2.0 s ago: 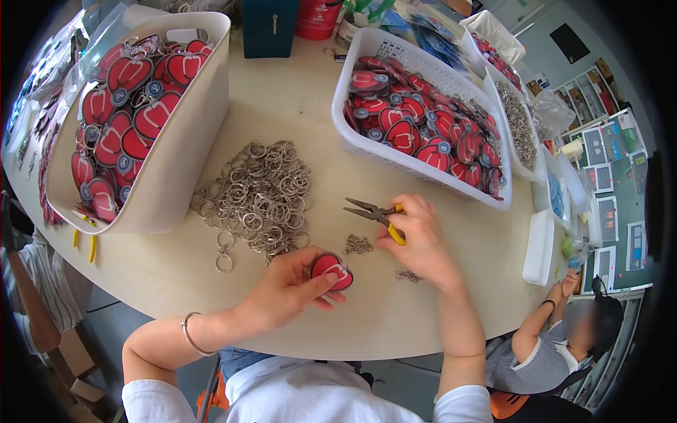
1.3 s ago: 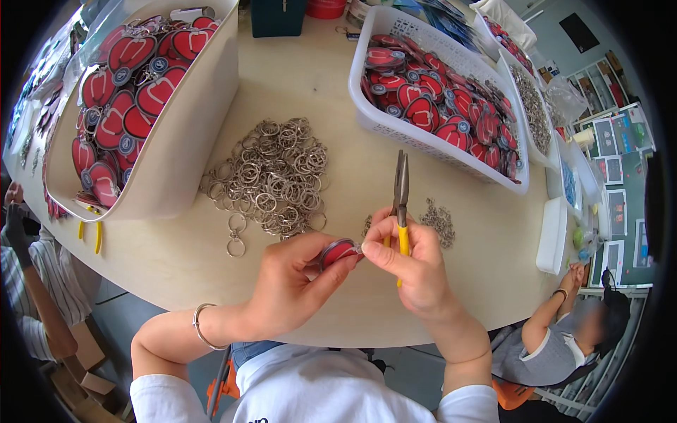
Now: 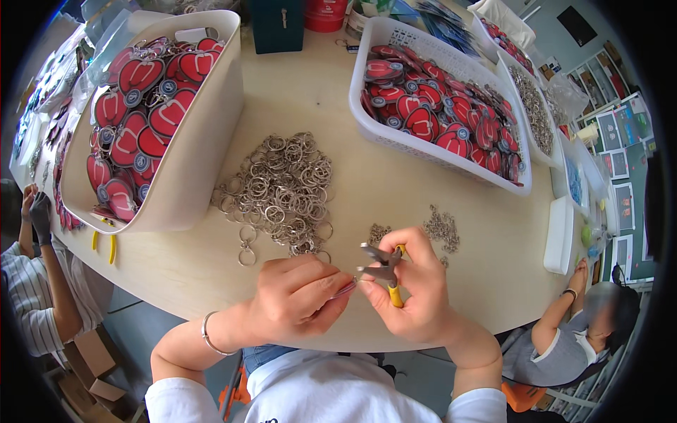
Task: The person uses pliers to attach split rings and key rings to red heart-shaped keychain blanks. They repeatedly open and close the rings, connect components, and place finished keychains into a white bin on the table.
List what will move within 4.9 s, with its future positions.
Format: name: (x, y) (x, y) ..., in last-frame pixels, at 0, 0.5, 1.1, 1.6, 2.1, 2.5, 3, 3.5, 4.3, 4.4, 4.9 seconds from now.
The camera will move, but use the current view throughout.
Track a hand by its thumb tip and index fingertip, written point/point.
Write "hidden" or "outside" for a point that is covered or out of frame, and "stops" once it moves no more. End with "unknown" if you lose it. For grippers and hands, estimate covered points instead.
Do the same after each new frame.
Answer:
yellow-handled pliers: (388, 268) (340, 165) (367, 154) (394, 158) (445, 189) (435, 204) (425, 212) (440, 221) (372, 283) (374, 285) (401, 282)
red heart keychain blank: (343, 290) (315, 274) hidden hidden (314, 275) (317, 280) (315, 285) (315, 285) (318, 287) (319, 289) (313, 297)
silver key ring with chain: hidden hidden hidden hidden (374, 243) (359, 263) (350, 270) (367, 272) hidden hidden hidden
small silver jump ring: (355, 279) (334, 262) hidden hidden (335, 258) (338, 265) (334, 269) (332, 272) (335, 274) (335, 273) (329, 287)
left hand: (339, 289)/(346, 277) (322, 273)/(325, 264) (342, 260)/(341, 254) (344, 255)/(337, 255) (327, 267)/(323, 263) (323, 274)/(322, 268) (323, 279)/(321, 271) (321, 280)/(317, 271) (321, 283)/(326, 269) (320, 284)/(326, 270) (312, 289)/(320, 274)
right hand: (365, 282)/(375, 277) (332, 197)/(344, 190) (363, 183)/(373, 176) (383, 186)/(394, 180) (384, 246)/(391, 238) (368, 267)/(375, 253) (358, 274)/(367, 260) (374, 279)/(379, 264) (345, 287)/(354, 279) (344, 288)/(352, 279) (381, 308)/(409, 293)

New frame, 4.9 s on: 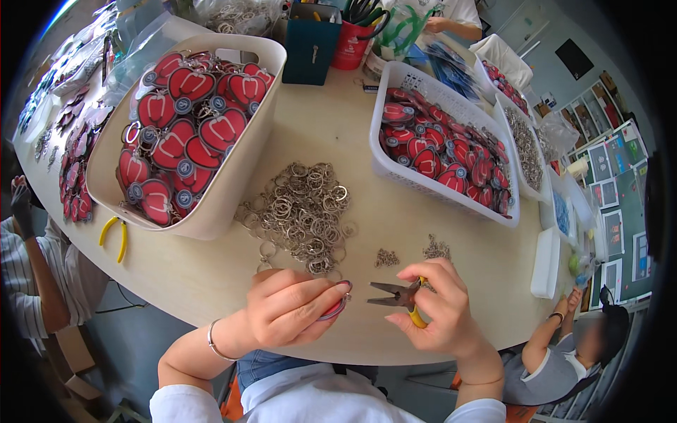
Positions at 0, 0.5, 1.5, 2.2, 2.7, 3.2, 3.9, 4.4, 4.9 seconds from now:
yellow-handled pliers: (406, 296) (390, 310) (391, 321) (391, 322) (393, 280) (419, 237) (425, 231) (404, 239) (408, 234)
red heart keychain blank: (333, 305) (335, 305) (335, 313) (334, 312) (303, 269) hidden hidden hidden hidden
red heart keychain blank: hidden hidden hidden hidden hidden hidden hidden (419, 151) (363, 263)
small silver jump ring: (348, 296) (347, 298) (350, 316) (350, 316) hidden hidden hidden hidden hidden
left hand: (330, 299)/(343, 283) (322, 302)/(340, 286) (327, 309)/(345, 302) (328, 309)/(346, 302) (280, 270)/(302, 258) (212, 161)/(201, 120) (406, 188)/(418, 177) (421, 163)/(420, 149) (373, 275)/(376, 258)
right hand: (388, 319)/(413, 306) (385, 327)/(407, 321) (385, 330)/(407, 329) (388, 331)/(410, 329) (381, 305)/(399, 297) (403, 261)/(409, 254) (406, 256)/(413, 248) (396, 263)/(403, 257) (396, 263)/(403, 255)

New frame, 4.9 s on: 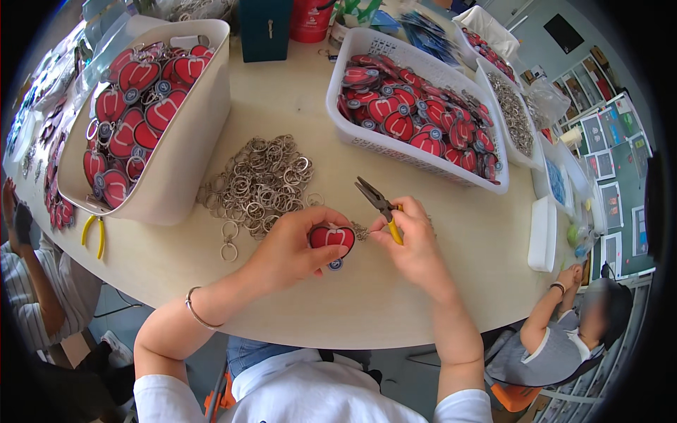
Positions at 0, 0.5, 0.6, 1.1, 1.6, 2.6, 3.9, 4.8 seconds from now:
yellow-handled pliers: (383, 205) (365, 203) (367, 205) (409, 221) (393, 232) (378, 230) (389, 222) (368, 214)
red heart keychain blank: (331, 239) (336, 270) (337, 271) (336, 272) (339, 263) (336, 273) (334, 253) (321, 247)
small silver jump ring: hidden hidden hidden hidden hidden (360, 261) (351, 248) (331, 233)
left hand: (343, 251)/(347, 233) (336, 280)/(353, 256) (336, 282)/(353, 256) (339, 285)/(348, 260) (341, 273)/(350, 250) (352, 267)/(360, 263) (341, 258)/(341, 240) (316, 246)/(320, 231)
right hand: (372, 237)/(379, 228) (379, 229)/(384, 225) (382, 224)/(386, 220) (406, 246)/(410, 240) (392, 260)/(398, 251) (360, 266)/(382, 256) (352, 250)/(358, 247) (338, 239)/(343, 236)

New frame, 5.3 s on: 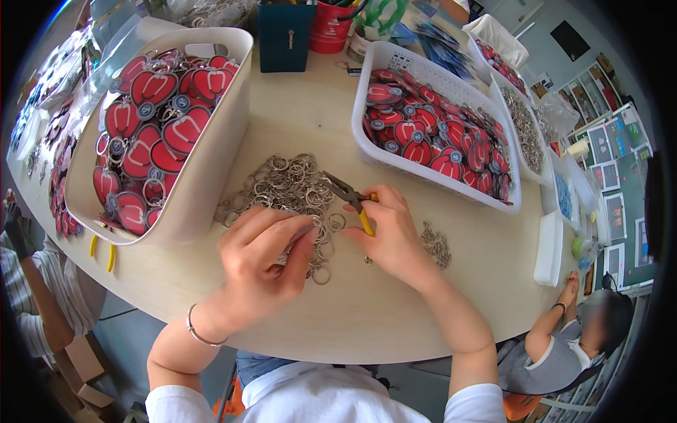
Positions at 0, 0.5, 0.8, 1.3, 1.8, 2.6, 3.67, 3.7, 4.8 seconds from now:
yellow-handled pliers: (354, 198) (376, 198) (425, 199) (410, 201) (422, 194) (414, 268) (391, 302) (391, 303) (438, 229)
red heart keychain blank: (301, 235) (332, 244) (344, 253) (352, 260) (356, 262) (346, 267) (333, 278) (333, 278) (406, 133)
silver key ring with chain: (336, 222) (361, 234) (380, 240) (355, 249) (369, 238) hidden hidden hidden hidden
small silver jump ring: (347, 246) (338, 235) (345, 242) (349, 246) (351, 247) (348, 269) (343, 294) (343, 294) hidden
left hand: (306, 235)/(310, 226) (325, 246)/(329, 235) (330, 255)/(336, 244) (334, 261)/(340, 247) (332, 264)/(341, 247) (317, 270)/(335, 257) (308, 289)/(333, 275) (308, 288)/(333, 276) (403, 153)/(403, 146)
right hand: (349, 233)/(353, 215) (361, 237)/(375, 227) (382, 242)/(400, 231) (359, 252)/(382, 239) (369, 240)/(388, 228) (382, 310)/(407, 284) (378, 312)/(406, 311) (380, 312)/(407, 311) (411, 253)/(420, 246)

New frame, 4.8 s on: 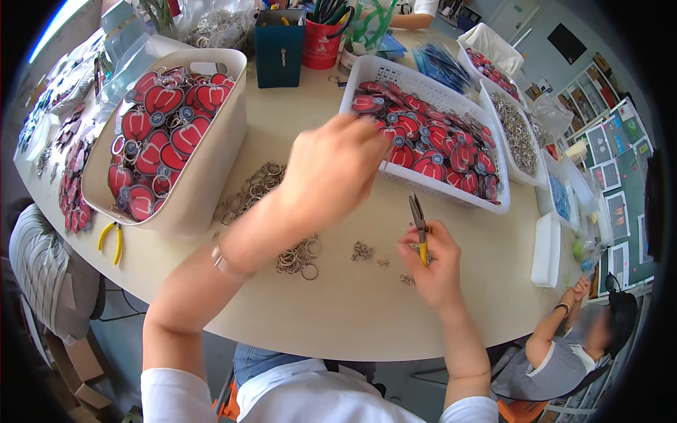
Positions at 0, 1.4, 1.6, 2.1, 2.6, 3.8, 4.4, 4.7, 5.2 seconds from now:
yellow-handled pliers: (421, 228) (401, 242) (403, 239) (406, 234) (388, 245) (375, 209) (370, 249) (366, 259) (382, 246)
red heart keychain blank: (383, 137) (303, 36) (247, 67) (132, 174) stops
red heart keychain blank: hidden hidden hidden (398, 130) (327, 206) (331, 249) (340, 275) (331, 283) (326, 278)
left hand: (378, 155)/(378, 148) (271, 27)/(299, 6) (178, 75)/(192, 30) (394, 143)/(381, 131) (328, 187)/(328, 190) (334, 249)/(334, 240) (348, 270)/(357, 252) (343, 270)/(352, 259) (339, 256)/(343, 257)
right hand: (396, 252)/(404, 245) (383, 256)/(388, 253) (382, 255)/(386, 252) (386, 253)/(390, 248) (387, 265)/(394, 261) (371, 235)/(377, 227) (365, 262)/(378, 253) (364, 261)/(372, 253) (354, 259)/(369, 254)

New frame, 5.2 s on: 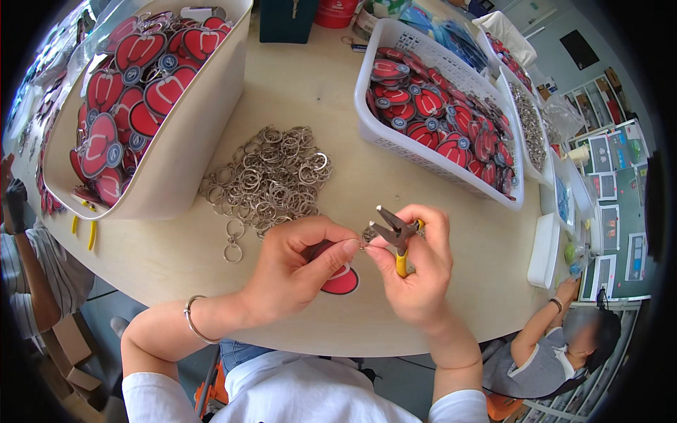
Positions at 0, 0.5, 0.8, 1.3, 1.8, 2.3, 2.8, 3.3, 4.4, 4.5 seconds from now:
yellow-handled pliers: (401, 238) (410, 238) (392, 228) (382, 231) (408, 223) (396, 225) (399, 221) (365, 220) (349, 194) (333, 203)
red heart keychain blank: (336, 273) (341, 271) (340, 260) (349, 273) (344, 260) (344, 260) (335, 246) (321, 232) (299, 209) (306, 214)
small silver jump ring: (362, 245) (365, 243) (361, 264) (363, 260) (365, 256) (355, 249) (346, 238) (335, 224) (320, 199) (319, 197)
left hand: (354, 248)/(357, 248) (354, 250)/(358, 236) (363, 278)/(365, 234) (363, 282)/(361, 261) (352, 267)/(353, 250) (333, 258)/(348, 244) (319, 252)/(335, 232) (314, 234)/(328, 216) (292, 213)/(306, 192) (295, 215)/(308, 195)
right hand: (367, 250)/(386, 246) (362, 246)/(373, 237) (367, 264)/(372, 255) (366, 271)/(377, 262) (369, 258)/(378, 252) (360, 251)/(369, 249) (350, 241)/(361, 235) (338, 235)/(349, 233) (333, 226)/(344, 216) (328, 233)/(337, 222)

